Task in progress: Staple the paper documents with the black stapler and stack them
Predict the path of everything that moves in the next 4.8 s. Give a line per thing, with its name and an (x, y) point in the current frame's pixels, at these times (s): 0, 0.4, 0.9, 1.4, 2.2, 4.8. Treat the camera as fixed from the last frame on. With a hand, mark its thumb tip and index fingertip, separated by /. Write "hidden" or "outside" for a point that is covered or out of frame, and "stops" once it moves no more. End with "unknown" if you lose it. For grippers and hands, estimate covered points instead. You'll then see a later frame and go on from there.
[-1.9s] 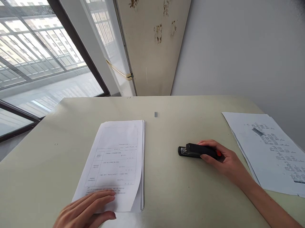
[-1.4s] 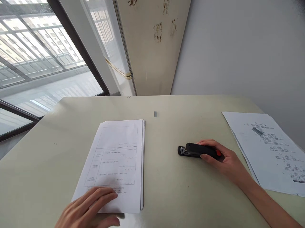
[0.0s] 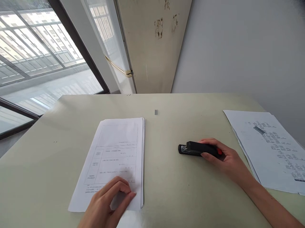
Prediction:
black stapler with orange button: (200, 149) (200, 150) (200, 150) (201, 150) (200, 150) (210, 144)
left hand: (132, 195)/(129, 198) (138, 211)/(133, 191) (133, 208)/(131, 199) (126, 192)/(121, 202) (132, 190)/(124, 200) unknown
right hand: (201, 151)/(200, 146) (201, 151)/(200, 146) (201, 151)/(200, 146) (201, 151)/(200, 146) (202, 151)/(200, 146) (207, 147)/(204, 140)

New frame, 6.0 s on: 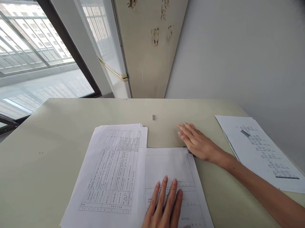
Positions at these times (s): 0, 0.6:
black stapler with orange button: (205, 151) (214, 150)

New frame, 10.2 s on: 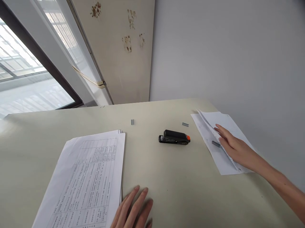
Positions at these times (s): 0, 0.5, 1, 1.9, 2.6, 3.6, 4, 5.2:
black stapler with orange button: (174, 137) (174, 137) (174, 137) (174, 137) (174, 137) (175, 139) (175, 144) (174, 144)
printed form sheets: (228, 138) (231, 140) (235, 139) (234, 141) (224, 143) stops
short staple strip: (132, 122) (132, 122) (132, 122) (132, 122) (129, 120) (146, 137) (147, 153) (133, 127)
staple strip: (216, 144) (216, 144) (205, 138) (187, 129) stops
right hand: (220, 137)/(216, 125) (221, 139)/(216, 127) (220, 137)/(214, 126) (209, 152)/(207, 139) (195, 133)/(191, 127) (177, 141)/(174, 135) (177, 147)/(174, 141) (169, 147)/(167, 141)

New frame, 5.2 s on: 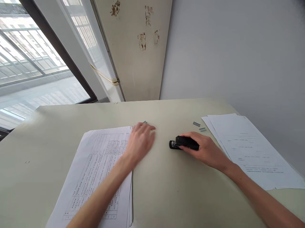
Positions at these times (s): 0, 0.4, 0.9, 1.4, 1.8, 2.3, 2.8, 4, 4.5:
black stapler with orange button: (186, 143) (188, 144) (187, 146) (187, 147) (189, 151) (193, 166) (216, 157) (235, 130) (209, 140)
staple strip: hidden hidden (167, 148) (167, 149) (168, 155) (168, 175) (167, 166) hidden hidden
left hand: (154, 133)/(156, 131) (174, 149)/(173, 143) (174, 153)/(171, 147) (169, 157)/(167, 146) (155, 134)/(166, 139) (168, 153)/(186, 166) (168, 151)/(179, 156) (212, 126)/(210, 123) (174, 146)/(173, 134)
right hand: (181, 145)/(179, 140) (205, 141)/(200, 140) (202, 139)/(196, 142) (194, 152)/(192, 142) (193, 149)/(191, 149) (190, 149)/(193, 165) (220, 142)/(211, 151) (247, 127)/(234, 130) (215, 141)/(208, 136)

